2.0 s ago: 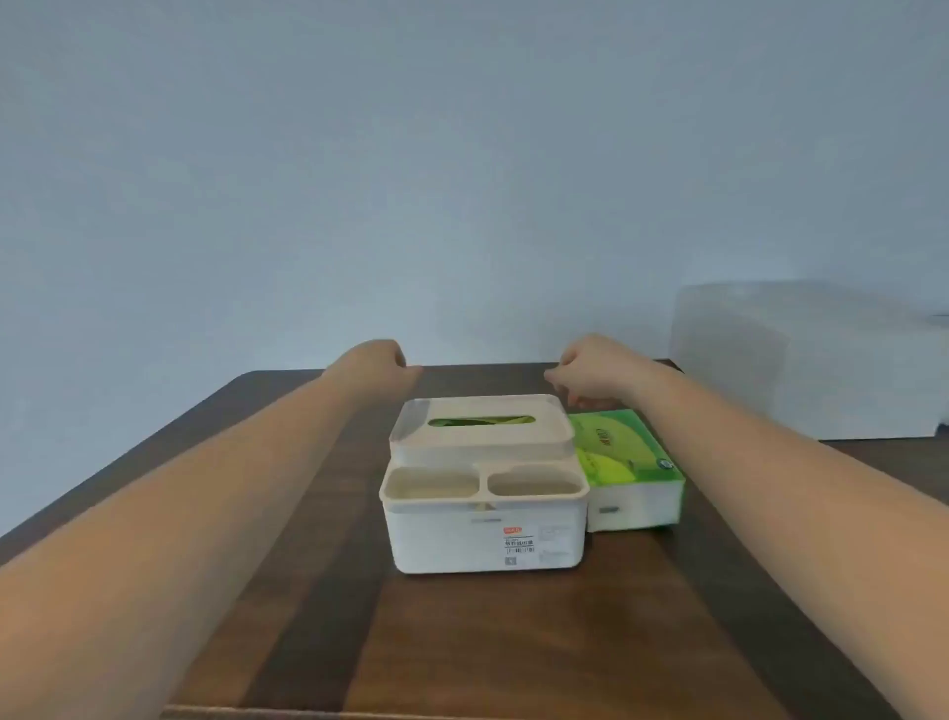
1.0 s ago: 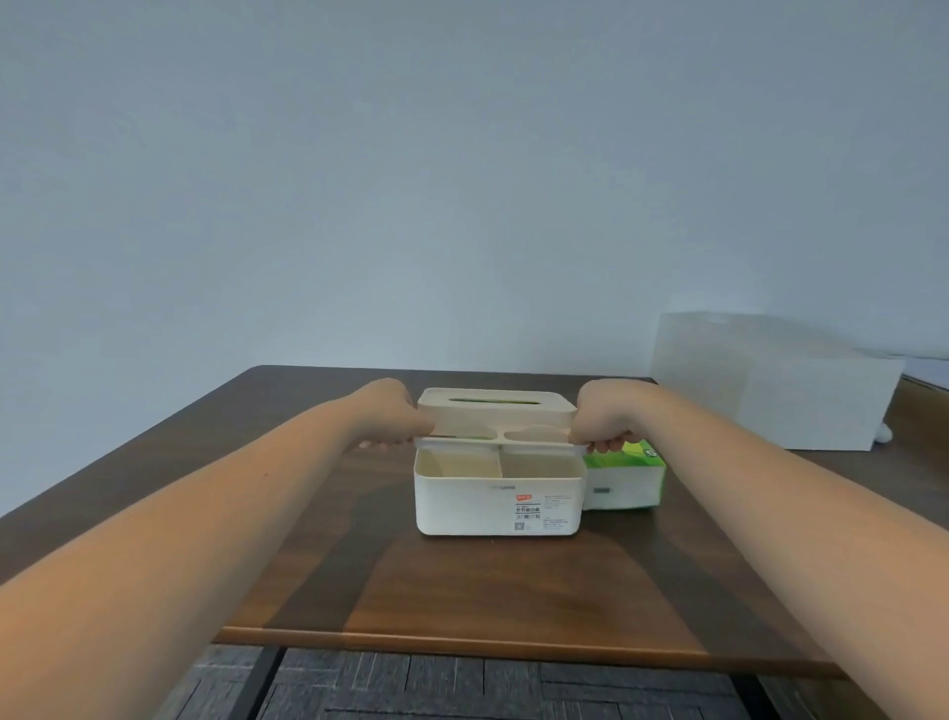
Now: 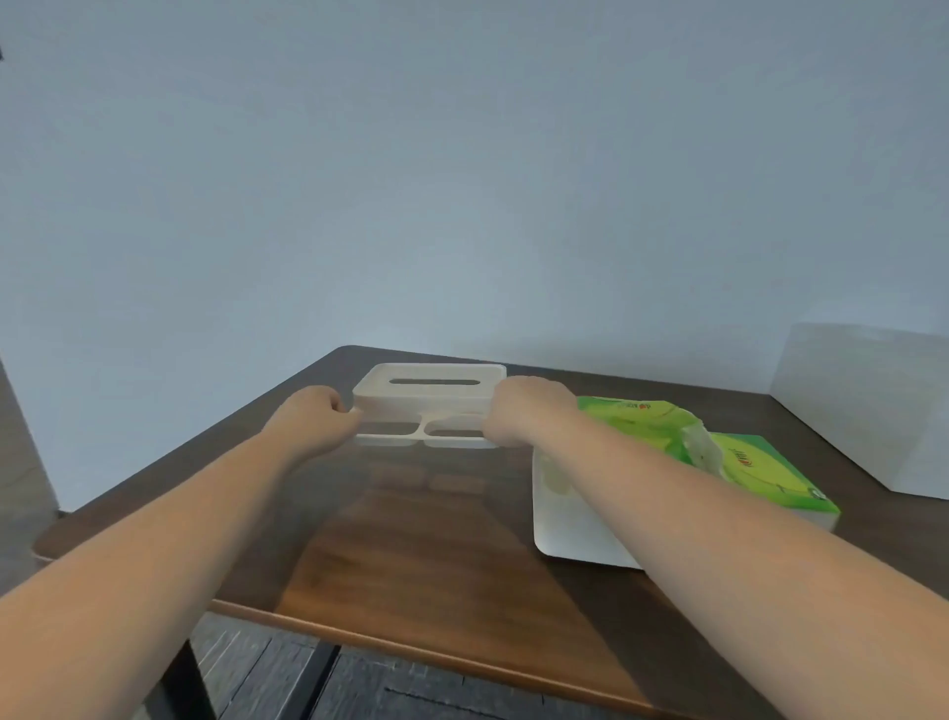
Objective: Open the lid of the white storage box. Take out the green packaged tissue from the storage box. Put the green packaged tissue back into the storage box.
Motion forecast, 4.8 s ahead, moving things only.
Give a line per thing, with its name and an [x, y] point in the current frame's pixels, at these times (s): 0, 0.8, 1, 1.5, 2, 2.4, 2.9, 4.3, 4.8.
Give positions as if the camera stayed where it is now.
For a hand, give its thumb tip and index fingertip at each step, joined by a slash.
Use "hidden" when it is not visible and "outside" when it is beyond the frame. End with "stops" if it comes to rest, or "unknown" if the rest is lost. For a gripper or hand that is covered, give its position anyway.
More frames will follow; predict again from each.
white slotted lid: [429, 402] [393, 441] [404, 440] [484, 446] [484, 446] [484, 446] [484, 446] [484, 446] [400, 427]
flattened green tissue pack: [642, 426] [642, 426] [642, 426] [642, 426] [641, 437] [637, 370] [548, 354] [533, 393] [533, 393]
full green tissue pack: [771, 480] [771, 480] [771, 480] [771, 480] [766, 499] [760, 497] [747, 382] [641, 429] [641, 429]
left hand: [352, 410]/[332, 419] [325, 439]/[323, 443] [351, 420]/[351, 426] [549, 395]/[538, 391] [600, 426]/[591, 397] [568, 360]/[572, 369] [494, 348]/[497, 352] [416, 383]/[425, 381] [368, 413]/[356, 405]
right hand: [501, 421]/[501, 423] [472, 446]/[475, 460] [489, 429]/[491, 441] [716, 390]/[707, 394] [708, 474]/[750, 443] [708, 491]/[728, 436] [717, 401]/[741, 332] [556, 368]/[553, 376] [451, 433]/[457, 429]

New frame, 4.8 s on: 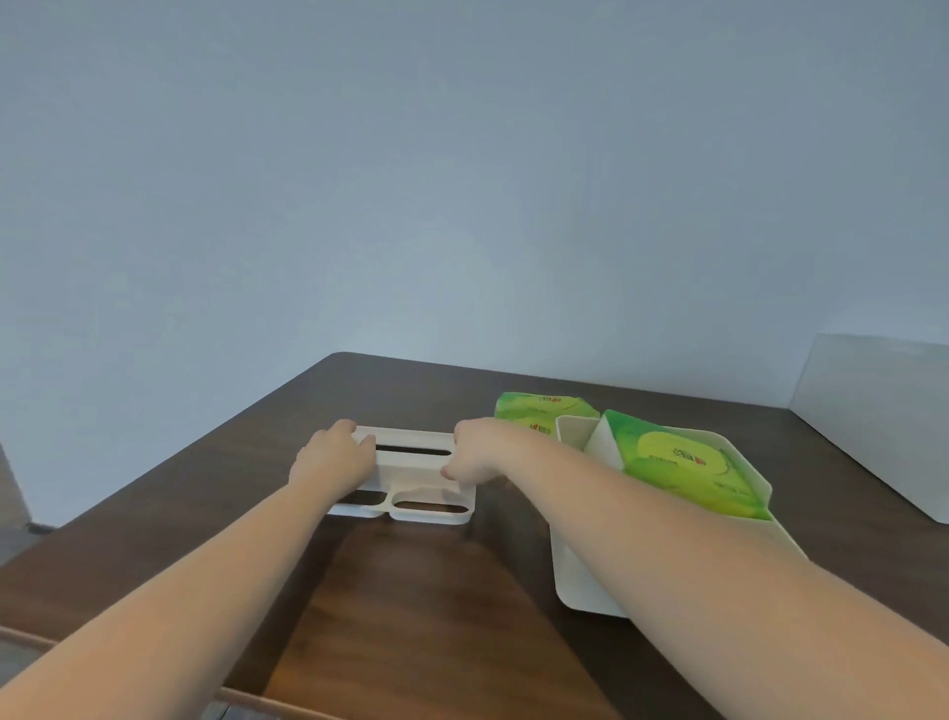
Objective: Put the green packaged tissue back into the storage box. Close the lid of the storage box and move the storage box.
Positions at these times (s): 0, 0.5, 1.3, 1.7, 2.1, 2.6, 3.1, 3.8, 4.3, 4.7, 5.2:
white slotted lid: [405, 471] [425, 457] [790, 491] [789, 501] [784, 498] [743, 491] [806, 522] [883, 582] [916, 595] [940, 534] [910, 424]
white storage box: [608, 560] [608, 560] [608, 560] [608, 560] [608, 560] [608, 560] [608, 560] [636, 547] [632, 545] [672, 536] [756, 479]
full green tissue pack: [681, 466] [681, 466] [681, 466] [681, 466] [681, 466] [681, 466] [681, 466] [695, 472] [703, 474] [752, 456] [819, 405]
left hand: [363, 434]/[349, 423] [357, 430]/[355, 433] [570, 419]/[563, 405] [561, 444]/[571, 445] [559, 445]/[578, 450] [546, 444]/[553, 416] [579, 431]/[573, 462] [570, 498]/[600, 506] [560, 506]/[564, 540] [614, 488]/[619, 530] [746, 432]/[755, 433]
right hand: [457, 460]/[463, 453] [473, 443]/[471, 441] [757, 454]/[774, 455] [745, 455]/[738, 466] [741, 458]/[752, 475] [738, 449]/[709, 435] [745, 451]/[744, 492] [770, 533]/[748, 551] [785, 563]/[756, 565] [809, 547]/[786, 538] [864, 476]/[847, 472]

